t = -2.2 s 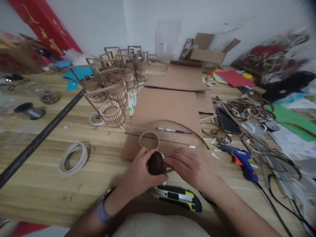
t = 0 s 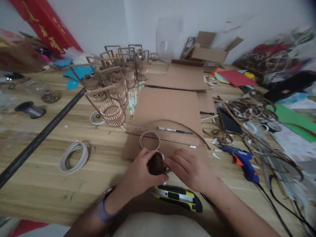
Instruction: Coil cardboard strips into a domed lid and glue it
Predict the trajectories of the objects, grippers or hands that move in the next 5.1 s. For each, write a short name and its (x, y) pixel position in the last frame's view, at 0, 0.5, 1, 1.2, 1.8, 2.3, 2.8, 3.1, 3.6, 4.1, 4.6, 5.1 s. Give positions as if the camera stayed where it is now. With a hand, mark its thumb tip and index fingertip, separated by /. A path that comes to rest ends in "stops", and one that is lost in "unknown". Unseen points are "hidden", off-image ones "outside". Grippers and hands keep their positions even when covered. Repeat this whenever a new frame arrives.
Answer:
coiled cardboard disc: (157, 164) (158, 164) (158, 166) (157, 166) (160, 167) (160, 167) (159, 165) (160, 165) (161, 167) (166, 181) (162, 180) (158, 171)
small white tape piece: (163, 157) (164, 157) (165, 161) (166, 161) (184, 151) hidden hidden hidden hidden hidden hidden hidden
left hand: (166, 177)/(163, 160) (168, 179)/(165, 160) (168, 182)/(164, 162) (167, 182)/(164, 161) (169, 186)/(165, 154) (168, 185)/(165, 154) (168, 182)/(165, 152) (168, 182)/(165, 152) (167, 184)/(166, 153) (175, 203)/(176, 169) (171, 203)/(176, 171) (167, 190)/(168, 160)
right hand: (170, 166)/(165, 164) (172, 164)/(165, 162) (170, 170)/(167, 171) (168, 171)/(168, 170) (184, 148)/(185, 153) (225, 156)/(227, 154) (221, 151)/(215, 152) (182, 176)/(182, 172) (174, 170)/(174, 175) (175, 174)/(183, 174) (162, 150)/(159, 148) (179, 122)/(178, 123)

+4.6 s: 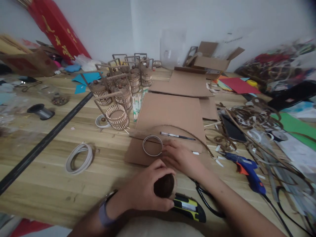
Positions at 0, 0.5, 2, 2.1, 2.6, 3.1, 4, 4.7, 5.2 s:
coiled cardboard disc: (165, 186) (161, 176) (161, 174) (162, 175) (161, 176) (158, 178) (162, 169) (157, 180) (163, 178)
long corrugated cardboard strip: (186, 130) (183, 129) (229, 170) (229, 169) (238, 170) (235, 180) (223, 166) (187, 149) (204, 147)
left hand: (173, 209)/(179, 177) (170, 197)/(171, 165) (161, 181)/(175, 170) (161, 181)/(175, 171) (167, 178)/(177, 176) (167, 184)/(173, 163) (174, 186)/(164, 149) (150, 205)/(164, 152) (171, 196)/(170, 163)
right hand: (165, 155)/(162, 153) (182, 128)/(181, 129) (174, 175)/(163, 165) (173, 176)/(163, 168) (169, 178)/(163, 173) (170, 181)/(161, 176) (183, 181)/(167, 175) (174, 180)/(167, 174) (177, 184)/(169, 179)

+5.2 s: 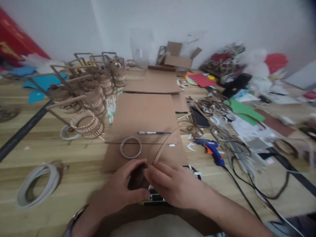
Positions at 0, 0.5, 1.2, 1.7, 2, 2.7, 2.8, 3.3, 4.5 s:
coiled cardboard disc: (140, 178) (135, 175) (138, 169) (144, 171) (149, 174) (151, 163) (152, 162) (163, 156) (179, 154)
long corrugated cardboard strip: (165, 140) (153, 146) (168, 146) (171, 135) (171, 137) (175, 124) (177, 123) (185, 124) (193, 116)
open woven basket with handle: (87, 124) (87, 124) (87, 124) (87, 124) (87, 124) (87, 124) (87, 124) (85, 127) (172, 160)
left hand: (148, 193)/(148, 161) (144, 180)/(143, 162) (144, 175)/(142, 155) (147, 173)/(148, 155) (146, 177)/(153, 158) (66, 107)/(62, 91) (64, 100)/(64, 97) (72, 101)/(68, 104) (182, 140)/(193, 152)
right hand: (150, 180)/(145, 177) (219, 157)/(219, 154) (198, 159)/(195, 155) (150, 171)/(159, 184) (152, 170)/(161, 181) (158, 157)/(166, 167) (160, 156)/(167, 166) (171, 152)/(176, 161) (183, 145)/(197, 153)

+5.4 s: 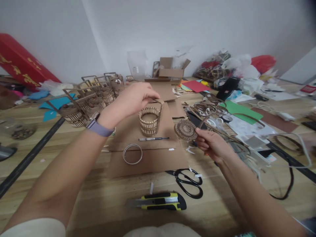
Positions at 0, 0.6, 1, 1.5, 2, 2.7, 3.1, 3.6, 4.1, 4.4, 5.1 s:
coiled cardboard disc: (186, 130) (162, 150) (153, 159) (154, 162) (155, 163) (145, 166) (126, 173) (143, 192) (140, 183) (142, 184) (144, 189)
long corrugated cardboard strip: (204, 119) (183, 128) (177, 138) (176, 141) (173, 140) (170, 158) (156, 173) (176, 211) (174, 191) (176, 193) (181, 209)
left hand: (151, 99)/(159, 100) (140, 111)/(154, 104) (157, 167)/(147, 144) (148, 167)/(153, 151) (153, 167)/(152, 149) (145, 169)/(143, 149) (130, 181)/(127, 157) (144, 214)/(149, 175) (143, 201)/(144, 167) (144, 202)/(146, 169) (148, 213)/(149, 172)
right hand: (195, 128)/(204, 141) (169, 146)/(178, 157) (158, 156)/(164, 167) (159, 161)/(165, 171) (159, 162)/(166, 173) (147, 171)/(153, 180) (139, 166)/(136, 161) (150, 160)/(143, 150) (155, 154)/(149, 149) (152, 156)/(144, 152) (150, 155)/(148, 157)

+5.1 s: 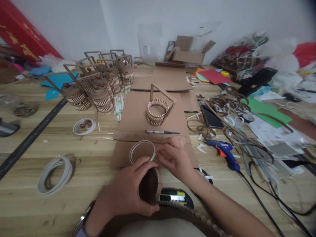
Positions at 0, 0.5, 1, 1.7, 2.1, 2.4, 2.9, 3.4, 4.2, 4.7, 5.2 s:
coiled cardboard disc: (150, 186) (145, 169) (148, 169) (148, 169) (148, 172) (149, 173) (152, 176) (153, 180) (152, 172) (148, 167) (147, 167)
long corrugated cardboard strip: (193, 215) (180, 197) (185, 200) (187, 204) (187, 208) (185, 214) (190, 217) (191, 219) (192, 209) (185, 198) (181, 204)
thin white tape roll: (143, 153) (140, 144) stops
small white tape piece: hidden (160, 162) (155, 167) (154, 168) (154, 168) (155, 169) (157, 170) (157, 170) (157, 171) (153, 163) (152, 161)
left hand: (154, 211)/(157, 168) (153, 186)/(151, 154) (153, 184)/(152, 154) (149, 182)/(152, 153) (148, 183)/(153, 156) (152, 184)/(155, 156) (155, 187)/(158, 158) (157, 193)/(159, 160) (154, 186)/(155, 156) (147, 175)/(150, 150) (146, 176)/(149, 151)
right hand: (159, 150)/(156, 152) (161, 159)/(161, 158) (155, 170)/(157, 164) (152, 172)/(155, 166) (151, 174)/(154, 166) (151, 176)/(151, 152) (152, 172)/(152, 162) (153, 185)/(152, 172) (161, 169)/(156, 163) (158, 168)/(154, 170) (157, 169)/(152, 169)

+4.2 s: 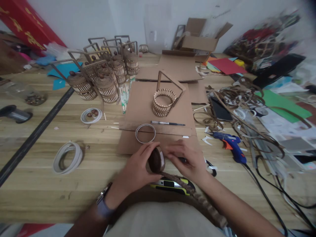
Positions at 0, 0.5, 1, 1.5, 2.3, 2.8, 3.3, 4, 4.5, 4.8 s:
coiled cardboard disc: (157, 160) (153, 155) (152, 155) (152, 156) (153, 155) (154, 156) (154, 156) (155, 157) (152, 154) (151, 154)
long corrugated cardboard strip: (195, 194) (189, 184) (185, 189) (184, 191) (184, 190) (189, 188) (186, 191) (190, 185) (189, 181) (189, 181)
small white tape piece: (162, 159) (158, 151) (157, 150) (157, 150) (158, 149) (159, 151) (158, 150) (164, 151) (169, 153) (172, 161)
left hand: (159, 173)/(161, 145) (152, 163)/(156, 140) (151, 163)/(154, 140) (152, 163)/(154, 140) (152, 163)/(153, 139) (153, 164)/(155, 141) (153, 163)/(154, 141) (154, 166)/(157, 142) (152, 164)/(153, 140) (150, 163)/(151, 139)
right hand: (166, 157)/(161, 151) (163, 156)/(159, 157) (162, 157)/(157, 156) (163, 158)/(157, 157) (163, 157)/(160, 159) (165, 154)/(165, 159) (163, 157)/(161, 160) (173, 150)/(172, 155) (176, 155)/(175, 156) (173, 152)/(167, 155)

